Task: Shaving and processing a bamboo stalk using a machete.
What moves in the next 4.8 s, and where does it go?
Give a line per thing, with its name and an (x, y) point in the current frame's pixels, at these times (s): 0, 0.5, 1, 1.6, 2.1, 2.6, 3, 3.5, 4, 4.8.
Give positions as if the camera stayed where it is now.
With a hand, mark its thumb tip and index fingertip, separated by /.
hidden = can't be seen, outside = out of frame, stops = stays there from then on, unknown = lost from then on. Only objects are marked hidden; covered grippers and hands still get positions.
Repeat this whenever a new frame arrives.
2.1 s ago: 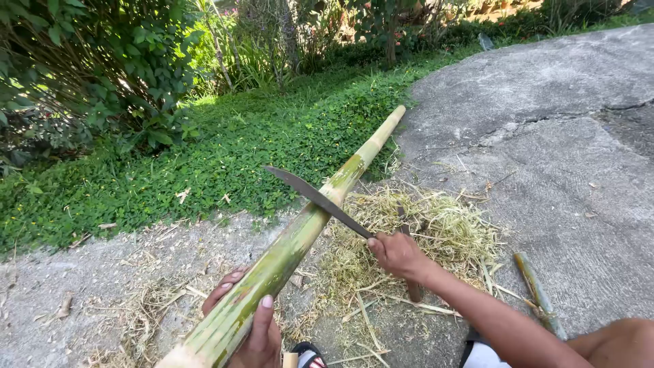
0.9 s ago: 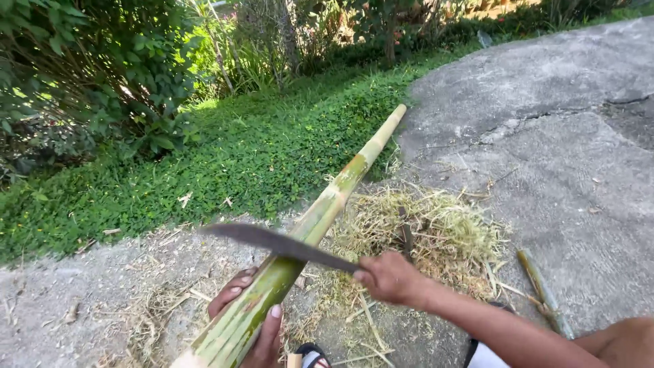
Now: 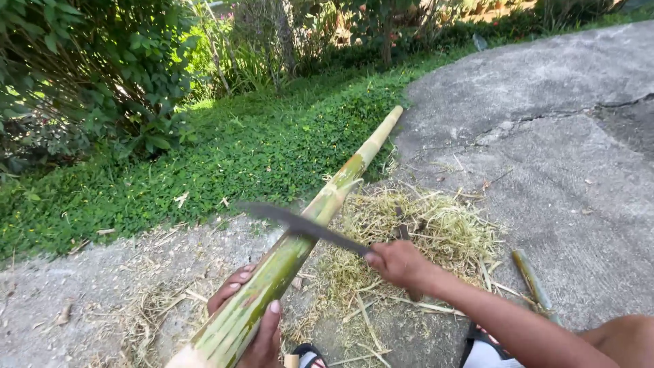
machete: (317, 230) (359, 191) (436, 229) (315, 237) (306, 239) (300, 248) (311, 239) (319, 228) (331, 219) (300, 254)
left hand: (276, 301)/(238, 286) (275, 304)/(237, 289) (261, 303)/(217, 288) (265, 297)/(231, 286) (274, 295)/(245, 281) (272, 302)/(233, 292) (261, 299)/(228, 288) (261, 299)/(227, 292) (259, 295)/(232, 282) (254, 290)/(231, 281)
right hand: (366, 255)/(378, 262) (388, 221)/(399, 241) (438, 256)/(440, 270) (375, 281)/(381, 271) (380, 271)/(387, 268) (383, 271)/(387, 265) (392, 261)/(393, 262) (386, 259)/(387, 256) (386, 258)/(389, 261) (382, 272)/(384, 271)

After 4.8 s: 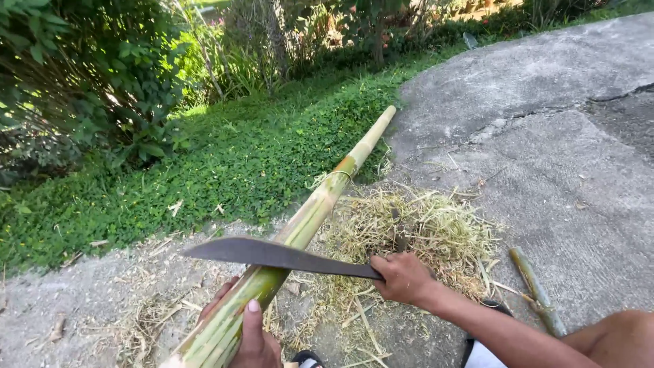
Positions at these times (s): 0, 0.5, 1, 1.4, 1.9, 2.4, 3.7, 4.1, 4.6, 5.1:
machete: (296, 260) (295, 263) (301, 260) (315, 240) (330, 231) (332, 226) (348, 209) (328, 242) (331, 245) (357, 215)
left hand: (249, 300)/(226, 292) (249, 309)/(221, 299) (245, 307)/(222, 297) (245, 307)/(216, 301) (255, 312)/(221, 300) (262, 311)/(226, 299) (266, 315)/(229, 299) (266, 317)/(230, 301) (269, 326)/(233, 308) (268, 322)/(231, 306)
right hand: (379, 275)/(382, 274) (375, 272)/(381, 274) (374, 272)/(379, 269) (387, 260)/(388, 258) (394, 269)/(396, 267) (399, 268)/(397, 268) (408, 251)/(409, 249) (396, 260)/(400, 261) (400, 269)/(403, 270) (413, 259)/(413, 257)

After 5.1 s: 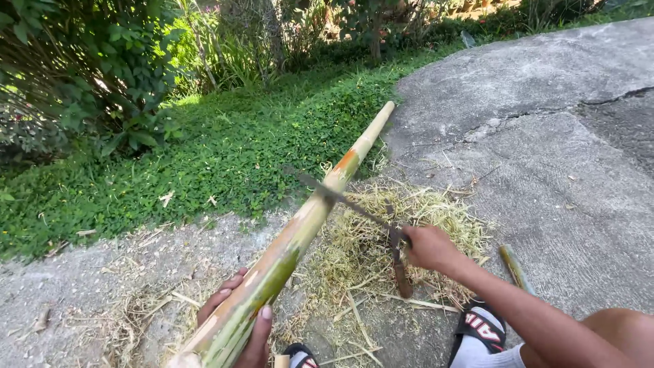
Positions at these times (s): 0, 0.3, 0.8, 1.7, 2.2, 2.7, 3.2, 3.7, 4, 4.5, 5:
machete: (354, 206) (323, 247) (312, 253) (332, 241) (323, 249) (320, 254) (340, 221) (351, 218) (344, 225) (333, 223) (349, 205)
left hand: (265, 309)/(227, 293) (270, 312)/(236, 293) (269, 312)/(234, 293) (273, 311)/(239, 291) (276, 316)/(241, 295) (279, 313)/(249, 291) (277, 312)/(244, 290) (269, 310)/(234, 290) (264, 309)/(229, 293) (263, 310)/(228, 296) (262, 311)/(228, 299)
right hand: (408, 251)/(408, 249) (398, 266)/(401, 264) (393, 266)/(395, 264) (403, 256)/(407, 251) (400, 266)/(400, 268) (399, 266)/(401, 261) (407, 248)/(406, 248) (411, 252)/(410, 249) (406, 258)/(407, 255) (397, 250)/(398, 247) (400, 244)/(402, 244)

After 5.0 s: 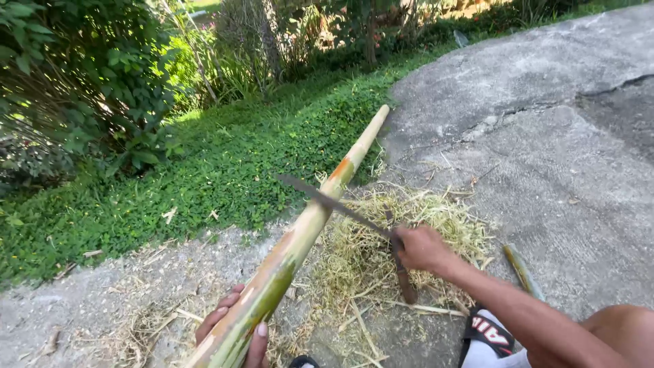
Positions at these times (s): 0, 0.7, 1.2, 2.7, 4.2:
machete: (345, 212) (357, 197) (349, 204) (341, 200) (336, 209)
left hand: (260, 321)/(226, 311) (253, 324)/(218, 309) (246, 318)/(212, 306) (240, 313)/(220, 306) (222, 321)/(205, 317)
right hand: (398, 248)/(400, 247) (401, 243)/(403, 239) (399, 248)/(399, 248) (392, 246)/(389, 244) (388, 247)/(386, 247)

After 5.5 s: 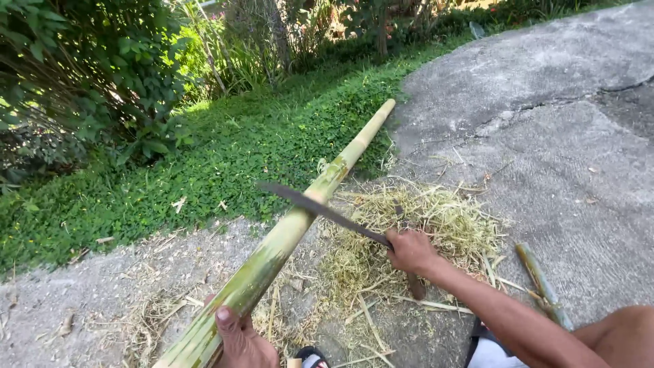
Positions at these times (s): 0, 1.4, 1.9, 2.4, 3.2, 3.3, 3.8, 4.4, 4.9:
machete: (337, 218) (333, 214) (338, 212) (337, 208) (385, 217) (363, 225) (346, 199) (345, 198) (328, 217)
left hand: (225, 312)/(213, 300) (242, 316)/(224, 303) (232, 311)/(225, 306) (233, 317)/(229, 306) (236, 327)/(251, 333) (230, 317)/(208, 309) (235, 314)/(216, 306) (225, 320)/(201, 314) (230, 320)/(216, 310)
right hand: (399, 248)/(396, 246) (391, 244)/(390, 241) (395, 248)/(393, 248) (393, 247)/(390, 243) (417, 272)/(414, 275) (406, 273)/(406, 274) (388, 242)/(390, 244) (388, 245)/(390, 245) (389, 248)/(391, 249)

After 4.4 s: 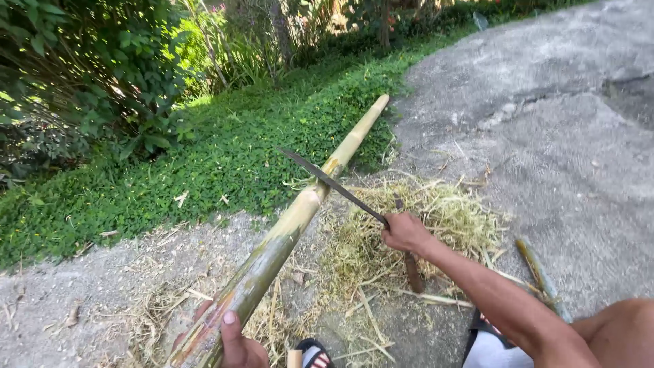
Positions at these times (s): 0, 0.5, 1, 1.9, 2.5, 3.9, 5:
long bamboo pole: (299, 214) (299, 215) (293, 227) (300, 218) (296, 221) (291, 225) hidden
machete: (343, 191) (327, 210) (343, 210) (342, 209) (327, 215) (362, 218) (435, 233)
left hand: (225, 312)/(202, 307) (229, 312)/(216, 303) (230, 326)/(199, 329) (237, 317)/(222, 301) (227, 320)/(214, 310) (216, 332)/(199, 323) unknown
right hand: (387, 237)/(390, 237) (388, 240)/(391, 241) (388, 241)/(389, 241) (392, 238)/(394, 239) (387, 244)/(389, 244) (408, 261)/(410, 255) (446, 275)/(454, 256)

